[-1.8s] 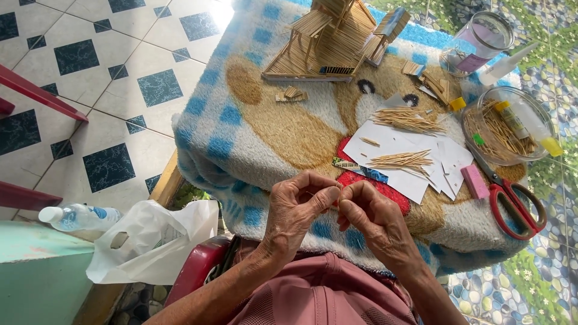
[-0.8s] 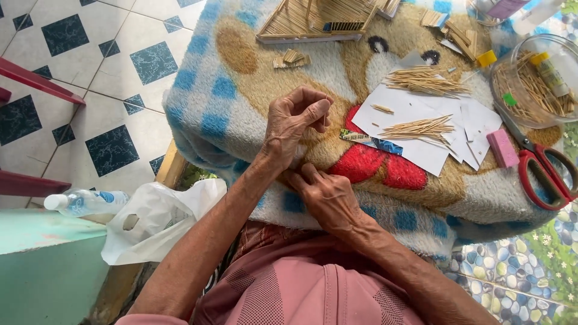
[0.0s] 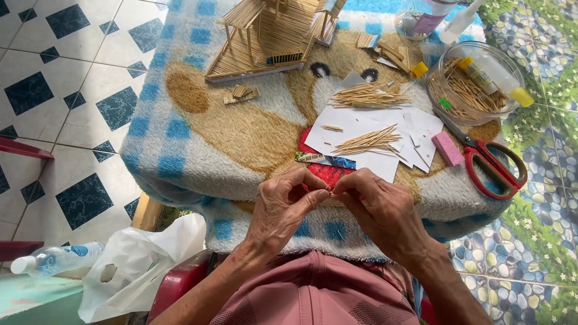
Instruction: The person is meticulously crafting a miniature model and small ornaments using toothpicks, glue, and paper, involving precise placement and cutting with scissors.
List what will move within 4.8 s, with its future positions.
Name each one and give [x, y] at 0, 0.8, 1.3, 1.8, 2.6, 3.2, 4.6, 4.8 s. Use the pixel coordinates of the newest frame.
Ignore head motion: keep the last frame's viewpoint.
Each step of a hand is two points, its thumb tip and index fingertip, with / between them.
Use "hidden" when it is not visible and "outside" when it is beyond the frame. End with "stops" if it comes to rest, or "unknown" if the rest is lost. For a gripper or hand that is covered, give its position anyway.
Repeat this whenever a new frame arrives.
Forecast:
red-handled scissors: [478, 148] [479, 147] [431, 220] [386, 221] [375, 220] [376, 230] [398, 217] [397, 216]
small bunch of toothpicks: [331, 191] [324, 200] [338, 196] [328, 198] [325, 195] [318, 216] [363, 247] [363, 244]
left hand: [331, 189]/[327, 186] [328, 192]/[325, 196] [329, 198]/[328, 203] [322, 198]/[320, 204] [325, 197]/[322, 203] [324, 201]/[323, 206] [356, 248]/[355, 253] [359, 244]/[354, 249]
right hand: [340, 193]/[336, 189] [487, 172]/[501, 153] [418, 252]/[440, 214] [371, 253]/[394, 220] [361, 249]/[380, 219] [365, 256]/[376, 231] [366, 241]/[382, 207] [369, 241]/[381, 205]

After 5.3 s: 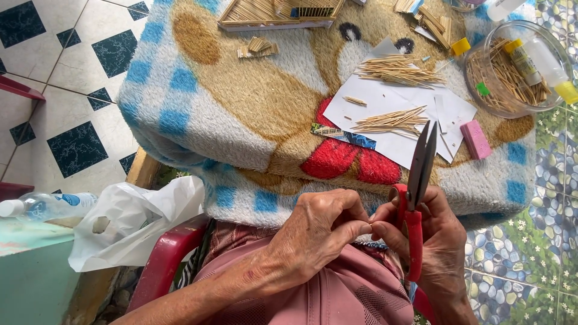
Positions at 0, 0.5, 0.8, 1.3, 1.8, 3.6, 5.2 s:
red-handled scissors: [413, 208] [437, 200] [472, 198] [480, 198] [522, 118] [499, 136] [494, 140]
small bunch of toothpicks: [371, 221] [372, 226] [375, 218] [372, 212] [347, 183] [329, 179] hidden
short toothpick piece: hidden [381, 220] [392, 221] [395, 222] [456, 139] hidden hidden
left hand: [371, 228]/[360, 226] [367, 237]/[365, 234] [367, 229]/[369, 229] [369, 223]/[367, 223] [343, 192]/[342, 195] [332, 191]/[332, 192] [335, 114]/[328, 97]
right hand: [374, 227]/[396, 199] [386, 217]/[411, 194] [408, 213]/[427, 199] [415, 217]/[434, 198] [477, 134]/[510, 113] [518, 147]/[531, 136] [428, 109]/[432, 114]

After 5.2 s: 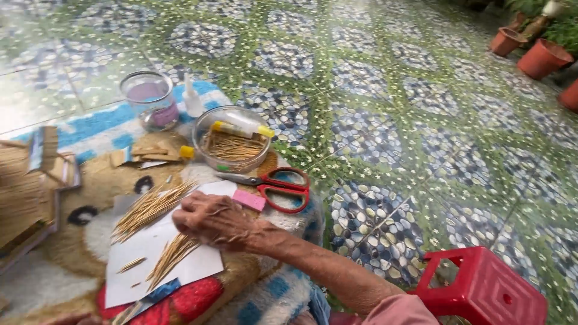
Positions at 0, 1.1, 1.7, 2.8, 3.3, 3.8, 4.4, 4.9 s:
small bunch of toothpicks: hidden [83, 226] [81, 228] [93, 222] [88, 226] [91, 226] [99, 226] [102, 227]
single toothpick: hidden hidden hidden [99, 195] [119, 186] [123, 195] [99, 213] [113, 202]
left hand: [103, 310]/[81, 303] [82, 229]/[81, 227] [79, 228]/[79, 227] [96, 227]/[91, 223] [86, 228]/[88, 225] [91, 227]/[89, 227] [98, 230]/[97, 226] [104, 231]/[101, 226]
right hand: [181, 228]/[186, 229] [164, 177]/[163, 175] [106, 233]/[110, 227] [104, 198]/[98, 191] [136, 174]/[137, 171] [138, 182]/[143, 182] [117, 204]/[122, 202] [129, 192]/[137, 189]

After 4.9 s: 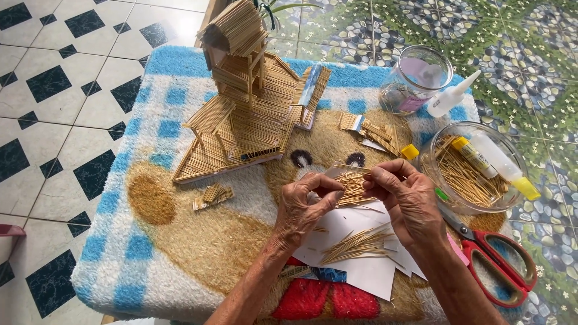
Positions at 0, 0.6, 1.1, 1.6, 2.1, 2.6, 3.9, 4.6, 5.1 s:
small bunch of toothpicks: [343, 189] [333, 178] [333, 178] [336, 184] [336, 191] [336, 192] [337, 190] [334, 185] [333, 184]
single toothpick: [354, 169] [336, 174] [334, 177] hidden hidden hidden hidden hidden hidden
left hand: [343, 194]/[342, 187] [331, 180]/[326, 176] [329, 178]/[324, 176] [341, 187]/[336, 182] [338, 188]/[337, 185] [337, 187]/[335, 184] stops
right hand: [376, 170]/[378, 170] [350, 185]/[353, 181] [338, 194]/[344, 185] [336, 181]/[340, 175] [335, 179]/[339, 178] [334, 177]/[336, 178] [337, 183]/[340, 177] [333, 177]/[335, 178] [332, 175]/[335, 176]

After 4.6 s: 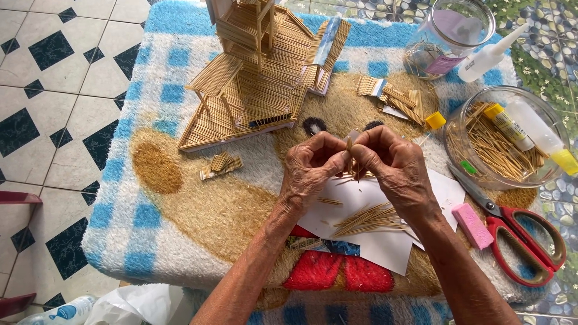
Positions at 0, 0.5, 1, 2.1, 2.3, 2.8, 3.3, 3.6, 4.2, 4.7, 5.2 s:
right hand: [349, 146]/[351, 147] [348, 143]/[352, 145] [348, 141]/[350, 145] [353, 148]/[357, 148] [370, 152]/[375, 148] [375, 215]/[371, 210] [358, 152]/[362, 147] [355, 152]/[359, 150] [355, 152]/[358, 154] [358, 150]/[361, 148] [357, 143]/[357, 145]

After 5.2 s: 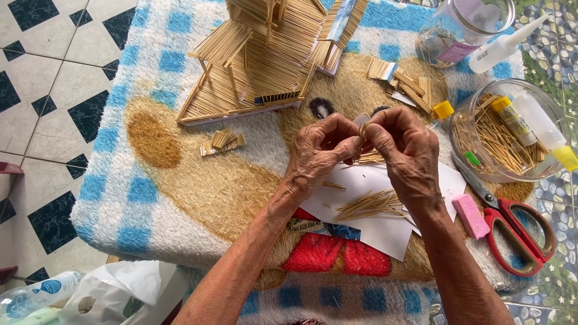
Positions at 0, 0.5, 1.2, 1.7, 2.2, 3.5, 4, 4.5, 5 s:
small bunch of toothpicks: [362, 137] [362, 135] [365, 138] [364, 135] [360, 130] [371, 147] [362, 140] stops
left hand: [363, 140]/[362, 137] [364, 140]/[362, 136] [359, 143]/[362, 138] [360, 141]/[362, 139] [357, 139]/[359, 136] [370, 151]/[370, 147] [363, 141]/[363, 138] stops
right hand: [368, 125]/[368, 127] [370, 125]/[368, 125] [375, 136]/[373, 133] [372, 136]/[370, 132] [368, 130]/[369, 129] [380, 146]/[383, 132] [389, 135]/[390, 134] outside [406, 165]/[407, 163]

